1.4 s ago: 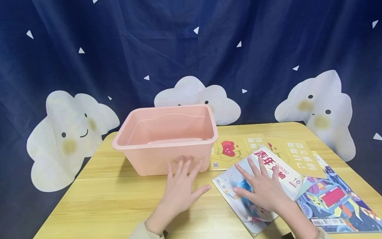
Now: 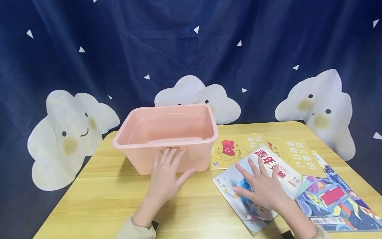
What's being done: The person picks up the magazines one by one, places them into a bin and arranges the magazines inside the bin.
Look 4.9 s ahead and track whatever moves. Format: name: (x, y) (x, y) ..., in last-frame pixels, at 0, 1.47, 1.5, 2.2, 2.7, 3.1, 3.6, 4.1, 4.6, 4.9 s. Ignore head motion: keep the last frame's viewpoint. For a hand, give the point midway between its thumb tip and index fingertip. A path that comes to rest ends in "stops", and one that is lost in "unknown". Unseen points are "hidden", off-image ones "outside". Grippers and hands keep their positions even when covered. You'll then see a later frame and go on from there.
left hand: (188, 159) (144, 145) (143, 145) (128, 145) (125, 145) stops
right hand: (234, 177) (235, 178) (235, 178) (238, 177) (243, 178) (247, 178) (253, 177) (258, 170) (258, 169) (259, 167)

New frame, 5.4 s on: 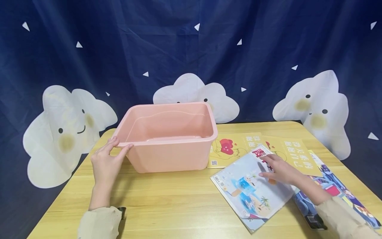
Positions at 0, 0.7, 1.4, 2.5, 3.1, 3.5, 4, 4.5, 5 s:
white magazine with red title: (255, 184) (255, 184) (256, 183) (261, 183) (266, 183) (268, 175) (272, 167) (272, 159) (276, 149)
right hand: (259, 168) (260, 168) (264, 165) (273, 160) (282, 159) (289, 155) (295, 151) (299, 148) (309, 141)

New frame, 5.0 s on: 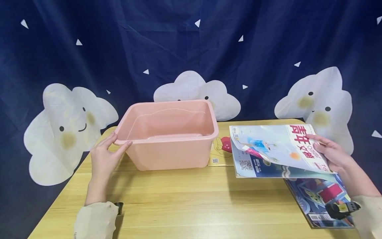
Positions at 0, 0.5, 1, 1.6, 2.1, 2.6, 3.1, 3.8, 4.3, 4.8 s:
white magazine with red title: (278, 147) (282, 137) (276, 131) (260, 123) (238, 118) (219, 114) (204, 113) (188, 113) (183, 112) (176, 117)
right hand: (311, 139) (316, 132) (309, 130) (292, 120) (274, 112) (256, 106) (238, 104) (219, 101) (212, 100) (202, 104)

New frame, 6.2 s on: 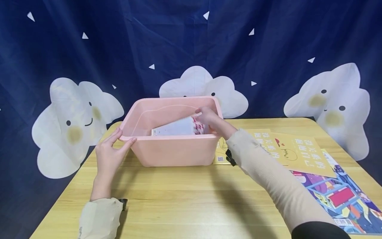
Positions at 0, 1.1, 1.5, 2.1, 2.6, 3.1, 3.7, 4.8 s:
right hand: (194, 113) (217, 103) (231, 109) (243, 118) (253, 124) (262, 126) (271, 126) (274, 143)

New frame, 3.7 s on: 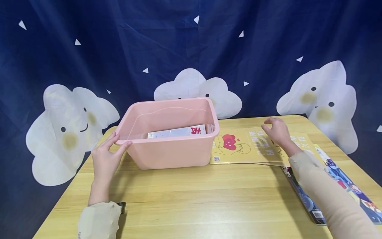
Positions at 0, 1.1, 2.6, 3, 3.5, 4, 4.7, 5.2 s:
right hand: (264, 124) (268, 141) (279, 142) (276, 141) (265, 146) (262, 145) (268, 141) (264, 143)

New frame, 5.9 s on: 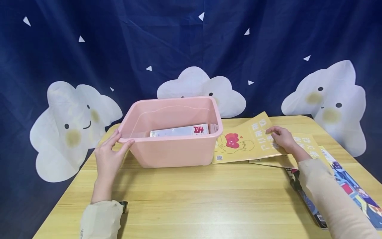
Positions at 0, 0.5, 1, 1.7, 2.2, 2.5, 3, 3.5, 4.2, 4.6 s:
yellow magazine with red heart: (246, 141) (248, 137) (251, 135) (256, 128) (263, 121) (266, 118) (267, 114) (260, 110) (241, 109) (226, 108)
right hand: (270, 132) (273, 130) (277, 128) (285, 120) (295, 116) (299, 114) (300, 113) (293, 112) (276, 107) (259, 104)

